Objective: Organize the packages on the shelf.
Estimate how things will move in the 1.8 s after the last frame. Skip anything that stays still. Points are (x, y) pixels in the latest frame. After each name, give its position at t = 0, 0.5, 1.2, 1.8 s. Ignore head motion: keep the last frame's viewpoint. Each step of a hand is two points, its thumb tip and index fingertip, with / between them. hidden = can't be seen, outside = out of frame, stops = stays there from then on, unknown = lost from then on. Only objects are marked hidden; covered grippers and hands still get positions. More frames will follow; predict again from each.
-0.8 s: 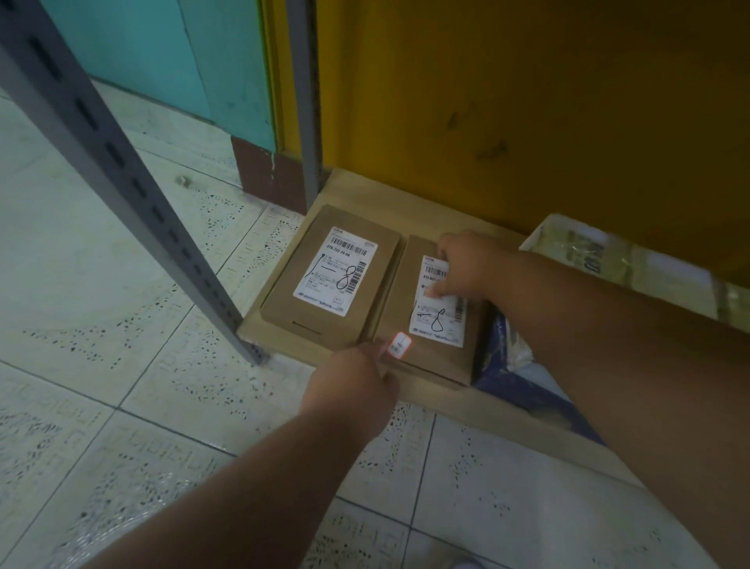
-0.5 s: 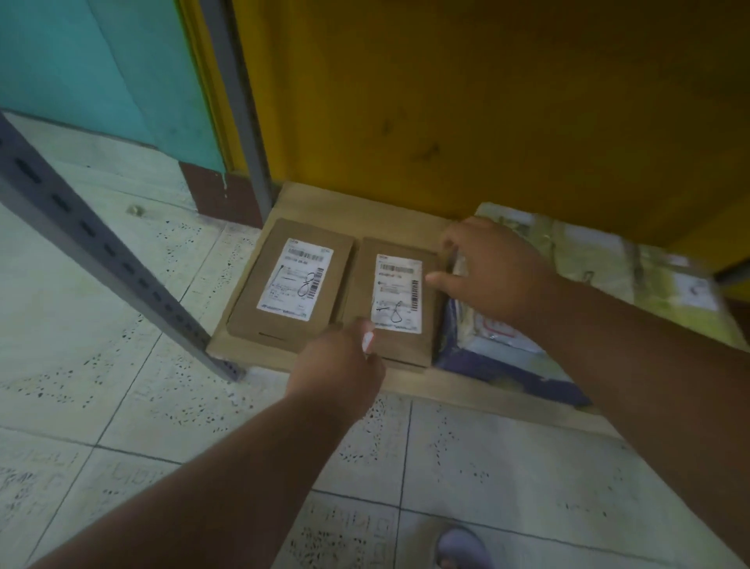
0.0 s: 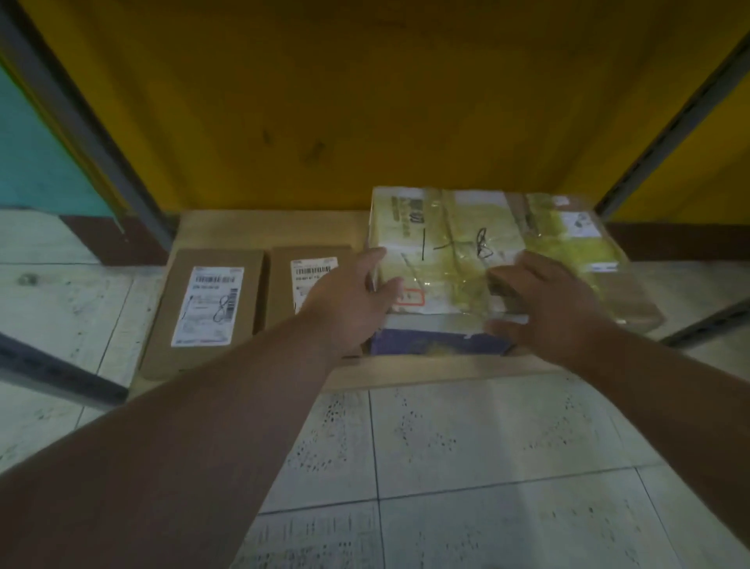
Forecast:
white and blue box with yellow tape: (445, 260) (458, 267) (466, 257) (466, 257)
brown box with yellow tape: (580, 258) (580, 258) (574, 265) (559, 257)
left hand: (400, 276)/(386, 243) (405, 294)/(393, 262) (624, 339)/(607, 303) (567, 317)/(552, 294)
right hand: (482, 326)/(492, 269) (489, 327)/(495, 263) (642, 324)/(652, 291) (621, 323)/(636, 302)

